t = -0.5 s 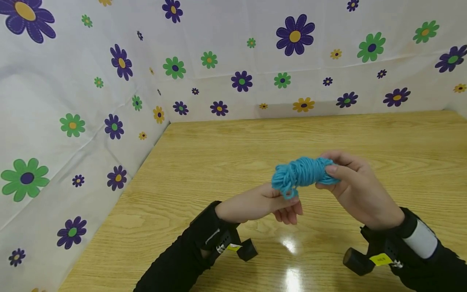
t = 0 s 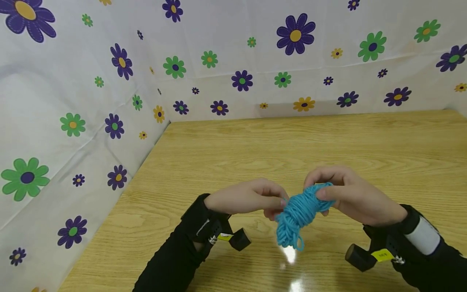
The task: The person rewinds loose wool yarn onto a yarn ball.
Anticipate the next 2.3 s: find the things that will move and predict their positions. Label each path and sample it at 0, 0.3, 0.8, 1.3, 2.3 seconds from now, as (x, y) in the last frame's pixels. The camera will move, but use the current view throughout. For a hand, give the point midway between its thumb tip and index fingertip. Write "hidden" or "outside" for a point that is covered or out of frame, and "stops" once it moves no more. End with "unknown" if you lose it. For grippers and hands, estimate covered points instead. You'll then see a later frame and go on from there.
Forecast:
blue yarn ball: (302, 211) (299, 213) (291, 193) (295, 172) (287, 169)
left hand: (275, 204) (272, 204) (273, 184) (279, 174) (273, 168)
right hand: (299, 187) (295, 191) (290, 180) (296, 165) (279, 178)

